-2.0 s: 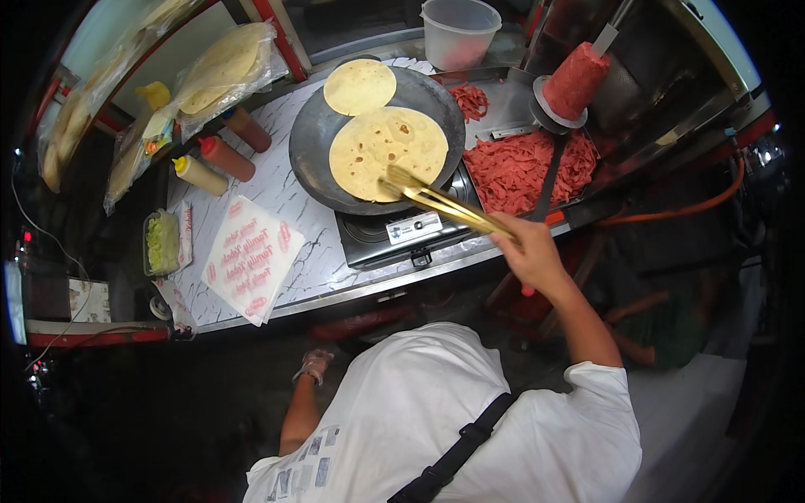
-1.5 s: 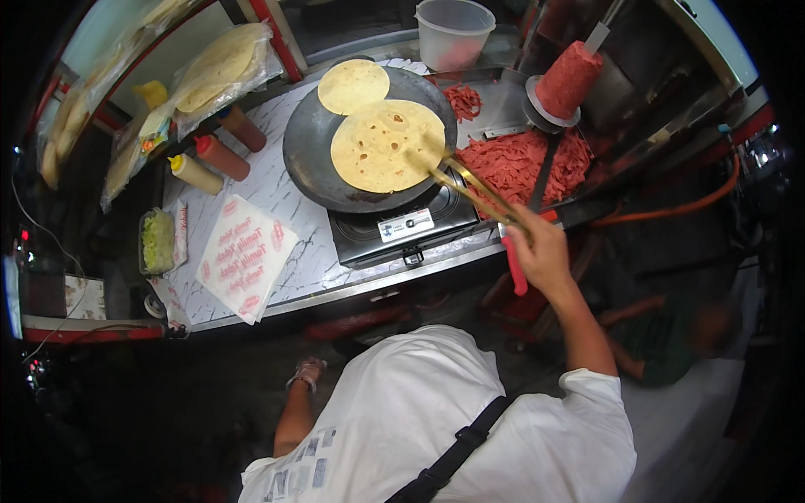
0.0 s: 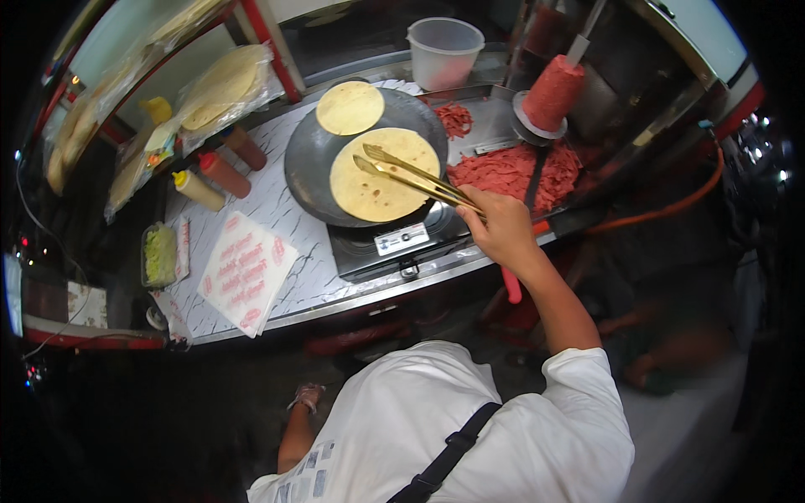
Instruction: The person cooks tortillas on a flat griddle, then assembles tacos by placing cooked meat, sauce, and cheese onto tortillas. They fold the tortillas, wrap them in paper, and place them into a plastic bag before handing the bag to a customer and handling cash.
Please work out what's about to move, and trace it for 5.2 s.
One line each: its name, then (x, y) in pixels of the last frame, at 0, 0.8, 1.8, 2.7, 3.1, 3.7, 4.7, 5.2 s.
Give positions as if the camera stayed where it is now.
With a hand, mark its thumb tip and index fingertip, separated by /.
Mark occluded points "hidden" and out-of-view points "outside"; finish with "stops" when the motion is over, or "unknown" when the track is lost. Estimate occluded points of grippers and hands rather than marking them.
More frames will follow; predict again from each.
gold metal tongs: (419, 180) (403, 173) (392, 130) (429, 186) (309, 180) (378, 122) (487, 129) (461, 120)
large tortilla: (384, 174) (378, 171) (355, 147) (354, 166) (264, 198) (242, 272) stops
small tortilla: (350, 108) (350, 108) (350, 108) (350, 108) (350, 108) (346, 114) (342, 172) (342, 172)
portion of red meat strips: (454, 119) (454, 119) (454, 119) (454, 119) (454, 119) (454, 119) (454, 119) (442, 108)
left hand: (317, 388)/(318, 390) (318, 367)/(314, 371) (315, 381)/(316, 384) (318, 379)/(316, 382) (255, 361)/(272, 363) (232, 274)/(235, 270) (193, 254)/(191, 247) (206, 250)/(201, 243)
right hand: (459, 213)/(458, 196) (441, 208)/(444, 193) (449, 151)/(433, 130) (494, 196)/(474, 178) (366, 193)/(358, 177) (418, 139)/(405, 119) (500, 151)/(509, 161) (480, 133)/(484, 144)

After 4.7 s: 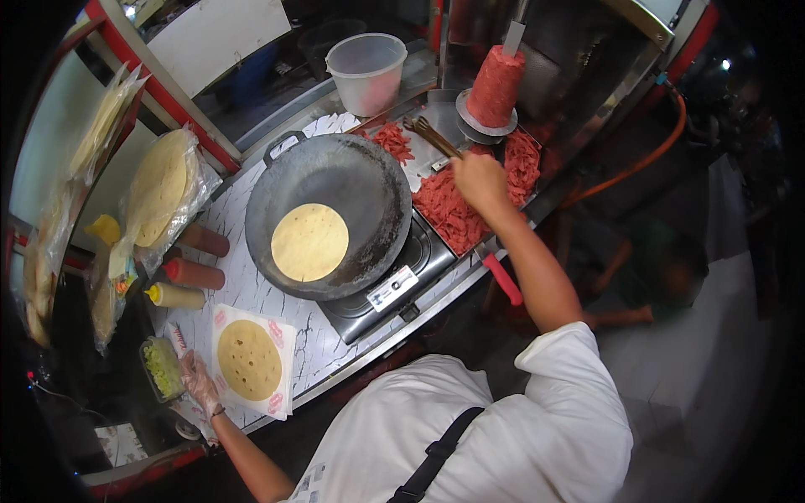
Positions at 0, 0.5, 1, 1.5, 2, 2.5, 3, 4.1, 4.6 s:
gold metal tongs: (436, 141) (406, 138) (442, 123) (292, 256) (295, 352) (278, 363) (281, 368) (424, 168) (436, 134)
portion of red meat strips: (392, 142) (386, 136) (399, 111) (219, 285) (235, 370) (240, 367) (247, 360) stops
left hand: (194, 357)/(190, 350) (206, 352)/(199, 346) (207, 376)/(200, 369) (218, 380)/(211, 372) (248, 367)/(237, 352) (251, 368)/(246, 354) (253, 369)/(249, 361) (222, 361)/(216, 351) (224, 367)/(215, 358)
right hand: (457, 161)/(467, 166) (430, 146)/(437, 155) (472, 137)/(472, 139) (347, 272)/(347, 263) (320, 356)/(325, 343) (306, 375)/(308, 365) (310, 387)/(305, 371) (448, 188)/(456, 186) (461, 156)/(464, 152)

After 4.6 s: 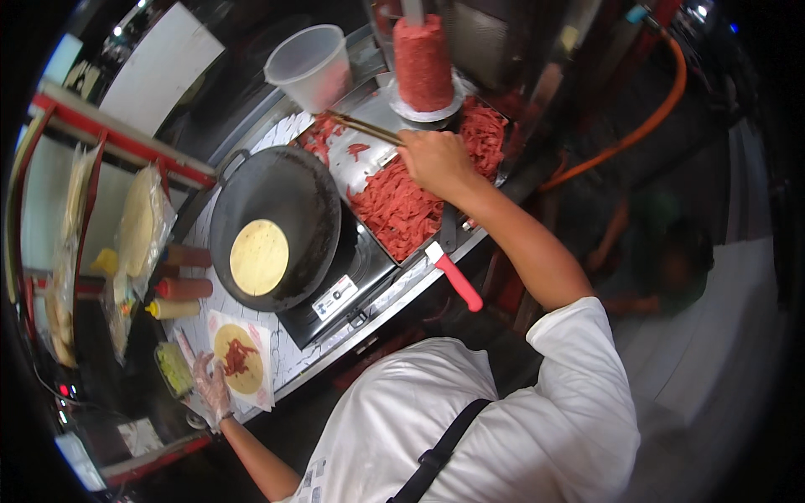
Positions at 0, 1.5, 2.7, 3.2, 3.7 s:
gold metal tongs: (370, 130) (248, 366) (245, 374) (247, 374) (243, 365)
left hand: (217, 365)/(210, 358) (247, 372)/(242, 361) (247, 370)/(241, 363) (242, 367)/(237, 361) (233, 369)/(226, 361)
right hand: (401, 149)/(406, 142) (290, 368)/(285, 355) (291, 381)/(285, 368) (292, 380)/(286, 368) (301, 376)/(287, 358)

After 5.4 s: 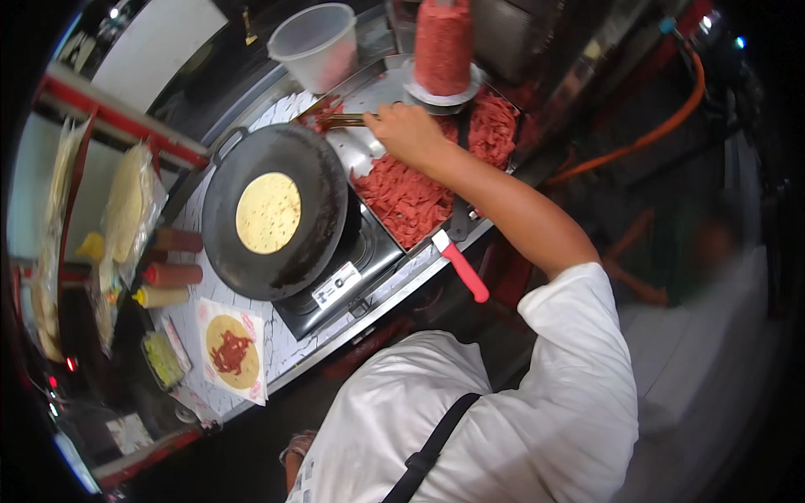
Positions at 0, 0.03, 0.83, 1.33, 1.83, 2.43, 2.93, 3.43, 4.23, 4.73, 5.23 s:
gold metal tongs: (348, 119) (347, 117) (358, 130) (425, 171) (388, 204) stops
mayonnaise squeeze bottle with yellow cap: (162, 297) (162, 297) (162, 297) (162, 297) (162, 297) (172, 327) (193, 349) (214, 343) (189, 366) (174, 360) (176, 371)
left hand: (318, 435)/(317, 432) (315, 433)/(314, 431) (302, 427)/(301, 425) (338, 429)/(341, 426) (332, 421)/(334, 421) (322, 446)/(325, 449) (295, 424)/(300, 426) (314, 431)/(316, 430) (306, 423)/(308, 423) (299, 422)/(301, 424) (301, 427)/(307, 429)
right hand: (390, 130)/(384, 120) (383, 127)/(378, 118) (387, 151)/(393, 144) (450, 194)/(460, 170) (281, 300)/(271, 278) (197, 337)/(194, 299) (207, 340)/(199, 305) (235, 336)/(226, 308) (200, 360)/(190, 337) (187, 361)/(176, 336) (188, 364)/(178, 343)

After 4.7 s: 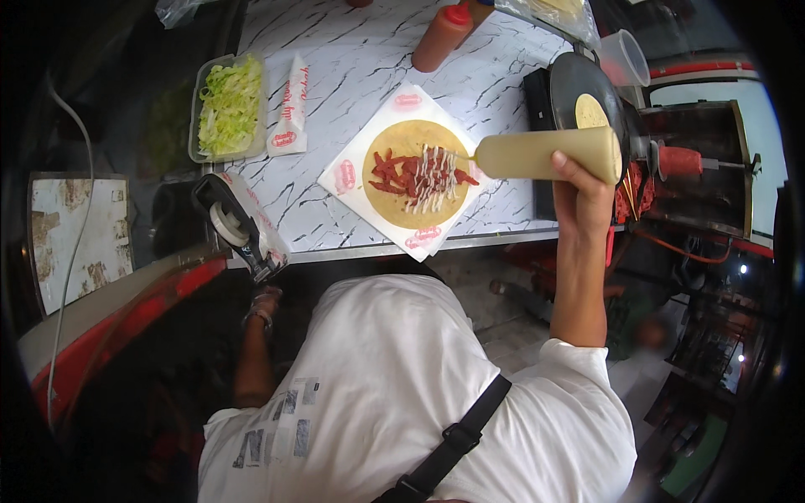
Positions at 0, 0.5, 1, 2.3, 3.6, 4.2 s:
mayonnaise squeeze bottle with yellow cap: (543, 155) (494, 160) (536, 178) (538, 91) (386, 36) (386, 36)
cheese slice in clear wrapper: hidden hidden hidden hidden outside (464, 146)
left hand: (280, 292)/(278, 295) (281, 299)/(281, 304) (294, 302)/(293, 304) (271, 284)/(269, 288) (277, 307)/(276, 308) (388, 212)/(381, 174)
right hand: (540, 168)/(560, 137) (493, 163)/(510, 130) (528, 182)/(543, 152) (536, 99)/(552, 47) outside (477, 151)/(481, 130)

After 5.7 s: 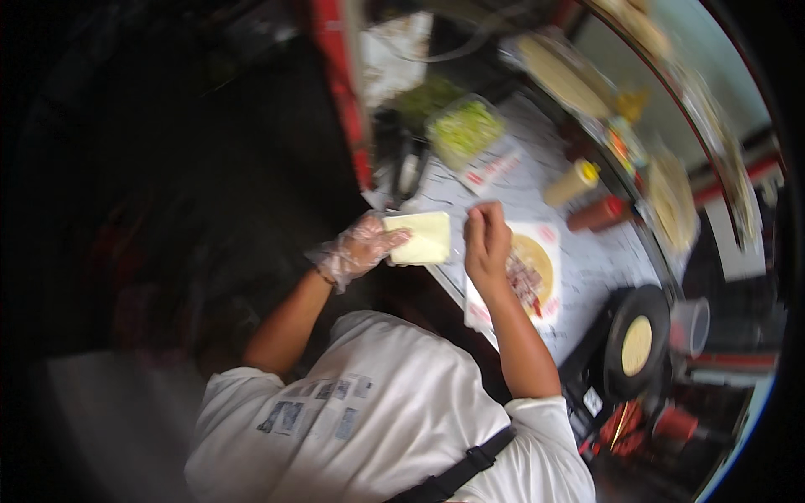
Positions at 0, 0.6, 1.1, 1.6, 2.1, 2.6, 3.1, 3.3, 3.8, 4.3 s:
cheese slice in clear wrapper: (418, 238) (419, 266) (402, 261) (462, 270) (484, 285) (495, 291) (505, 308) (511, 310) (504, 313) (495, 315)
left hand: (412, 237)/(401, 232) (423, 266)/(430, 263) (397, 271)/(404, 259) (460, 267)/(466, 248) (489, 287)/(493, 288) (507, 279)/(504, 284) (487, 315)/(507, 302) (493, 324)/(518, 304) (507, 303)/(513, 297) (493, 290)/(491, 293)
right hand: (473, 207)/(469, 214) (439, 237)/(437, 247) (510, 252)/(506, 248) (470, 319)/(479, 309) (491, 307)/(501, 313) (502, 312)/(509, 312) (507, 325)/(516, 325) (509, 325)/(519, 325) (520, 326)/(519, 333) (507, 338)/(512, 345)

